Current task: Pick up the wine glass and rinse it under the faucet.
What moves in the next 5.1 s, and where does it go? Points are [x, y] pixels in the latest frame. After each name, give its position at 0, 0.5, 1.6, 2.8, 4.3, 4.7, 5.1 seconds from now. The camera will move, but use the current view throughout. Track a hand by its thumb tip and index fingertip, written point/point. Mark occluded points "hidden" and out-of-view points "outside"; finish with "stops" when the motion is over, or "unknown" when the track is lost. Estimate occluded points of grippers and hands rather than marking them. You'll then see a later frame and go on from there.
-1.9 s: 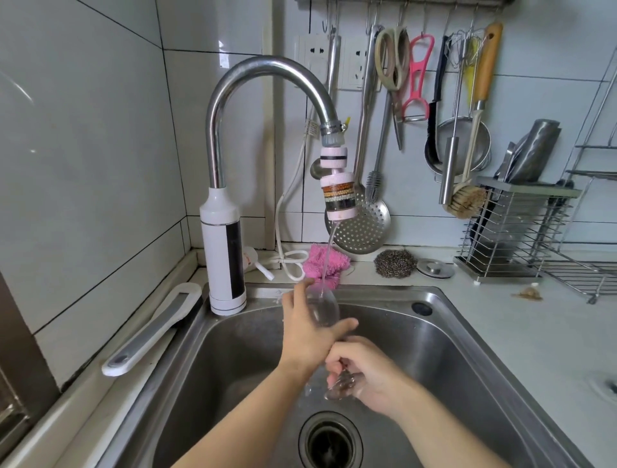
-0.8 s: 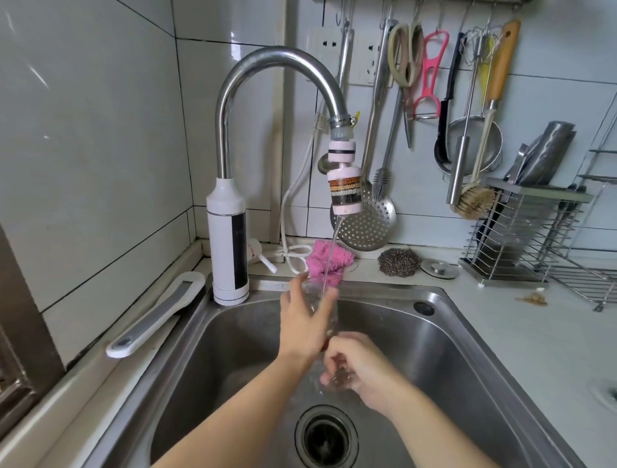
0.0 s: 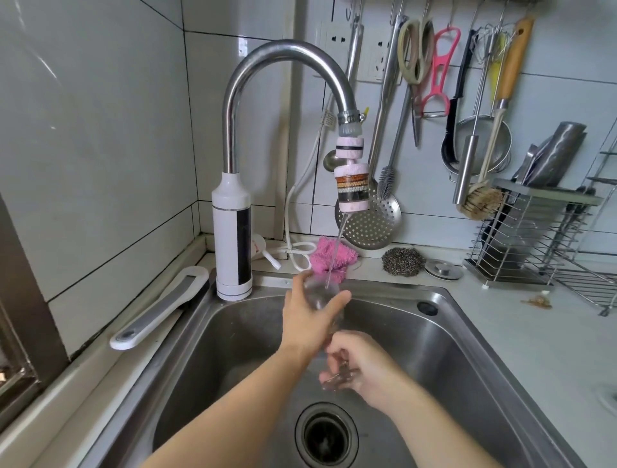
clear wine glass: [330, 323] [340, 314] [342, 297] [322, 335] [333, 335] stops
left hand: [350, 294]/[320, 274] [358, 304]/[333, 279] [360, 314]/[336, 274] [313, 290]/[320, 298] [336, 306]/[344, 325] [333, 305]/[341, 323] [329, 287]/[346, 304]
right hand: [327, 357]/[324, 355] [339, 346]/[333, 344] [370, 314]/[354, 325] [310, 378]/[317, 350] [310, 377]/[323, 341] [308, 375]/[323, 342] [316, 388]/[335, 346]

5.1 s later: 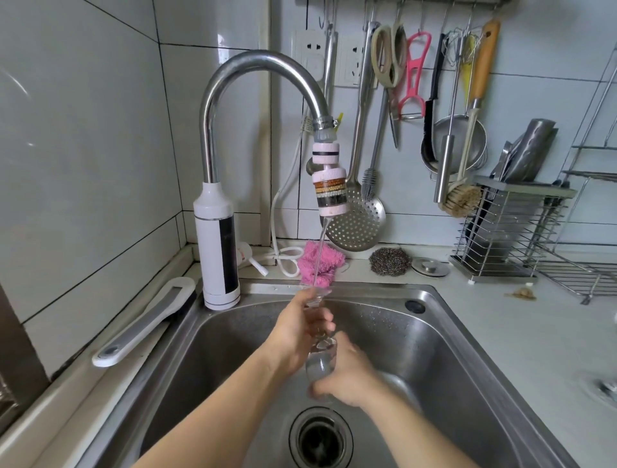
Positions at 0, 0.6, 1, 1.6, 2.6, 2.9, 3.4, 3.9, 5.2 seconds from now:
clear wine glass: [321, 343] [328, 345] [326, 347] [322, 350] [326, 347] [325, 348] [320, 344] [321, 345] [336, 323]
left hand: [316, 291]/[334, 307] [308, 295]/[327, 300] [313, 293]/[330, 301] [306, 306]/[315, 304] [330, 297]/[334, 299] [332, 302]/[331, 303] [291, 293]/[299, 293] [274, 285]/[266, 264] [344, 344]/[334, 336]
right hand: [307, 393]/[325, 349] [321, 393]/[329, 357] [318, 395]/[323, 355] [314, 398]/[319, 355] [308, 390]/[320, 346] [306, 391]/[317, 341] [309, 388]/[323, 356] [308, 388]/[326, 353] [305, 366]/[332, 336]

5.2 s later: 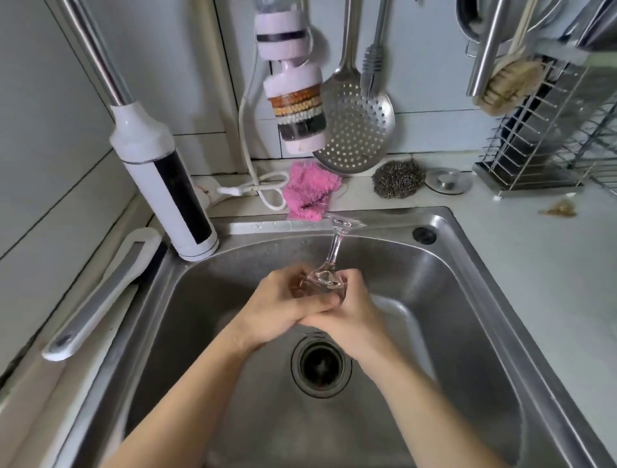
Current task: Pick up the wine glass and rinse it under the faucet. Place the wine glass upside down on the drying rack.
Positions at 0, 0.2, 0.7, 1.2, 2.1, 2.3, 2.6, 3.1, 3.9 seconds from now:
clear wine glass: [328, 272] [336, 289] [365, 327] outside hidden hidden hidden hidden hidden
left hand: [336, 301]/[327, 286] [343, 312]/[335, 291] [352, 352]/[350, 316] outside/[417, 443] unknown
right hand: [293, 323]/[324, 284] [328, 340]/[317, 299] [323, 334]/[342, 305] outside unknown

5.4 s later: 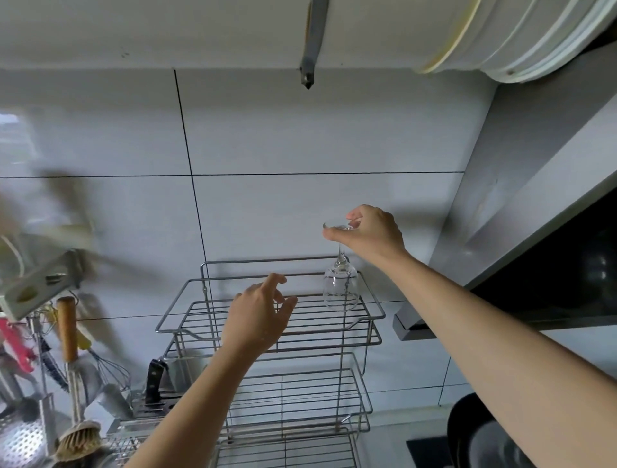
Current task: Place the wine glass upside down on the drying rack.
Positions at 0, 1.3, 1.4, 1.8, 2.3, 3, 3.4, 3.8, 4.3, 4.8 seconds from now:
clear wine glass: outside outside outside outside outside outside outside outside [291, 294] [297, 264]
left hand: [296, 292]/[286, 277] outside/[274, 456] outside outside outside outside outside outside [295, 269]/[302, 275] [298, 245]/[298, 252]
right hand: [324, 228]/[347, 220] outside outside outside outside outside outside outside [280, 251]/[312, 194] [281, 213]/[319, 217]

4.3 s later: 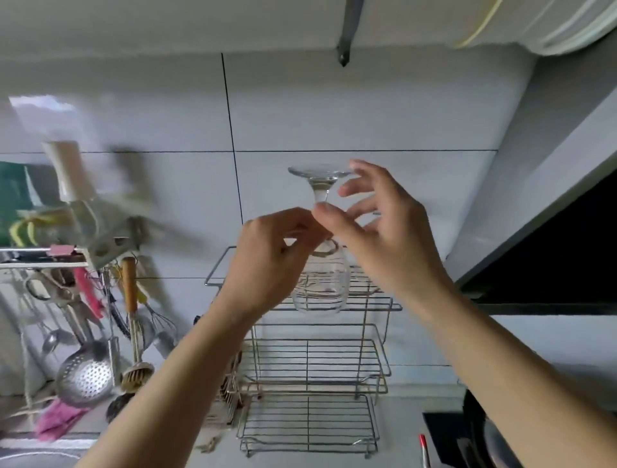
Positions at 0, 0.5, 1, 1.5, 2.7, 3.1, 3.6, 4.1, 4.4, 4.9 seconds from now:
clear wine glass: [322, 251] [326, 233] [337, 244] stops
left hand: [327, 226]/[333, 232] [327, 215]/[328, 222] [324, 240]/[323, 235] [312, 253]/[317, 247] outside outside outside outside outside outside
right hand: [316, 206]/[344, 162] [314, 183]/[348, 189] [320, 206]/[337, 183] [322, 206]/[340, 185] outside outside outside outside outside outside

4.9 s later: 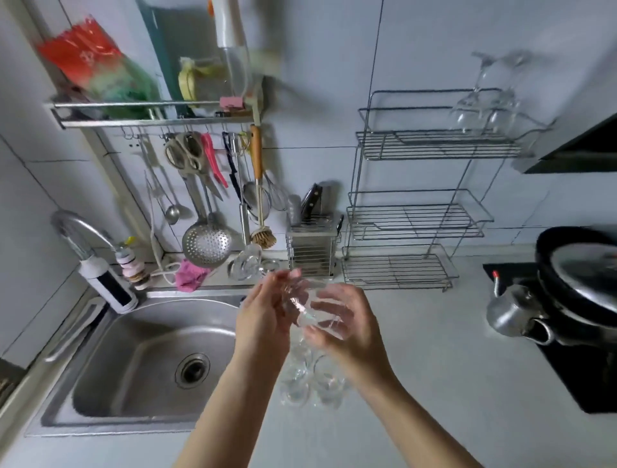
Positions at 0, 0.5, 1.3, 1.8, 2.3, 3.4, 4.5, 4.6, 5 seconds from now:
clear wine glass: [301, 292] [481, 152] [458, 70] [446, 82] [437, 96] [441, 103] hidden hidden hidden
left hand: [276, 274]/[294, 273] [482, 119]/[491, 131] [456, 37]/[457, 48] [413, 89]/[414, 95] [408, 97]/[415, 103] [410, 101]/[414, 107] outside outside [249, 464]/[253, 456]
right hand: [305, 329]/[326, 290] [532, 90]/[517, 66] [471, 3]/[475, 13] [450, 27]/[454, 27] [434, 50]/[444, 44] [439, 59]/[446, 42] [405, 418]/[403, 412] [380, 428]/[378, 420] [333, 435]/[348, 401]

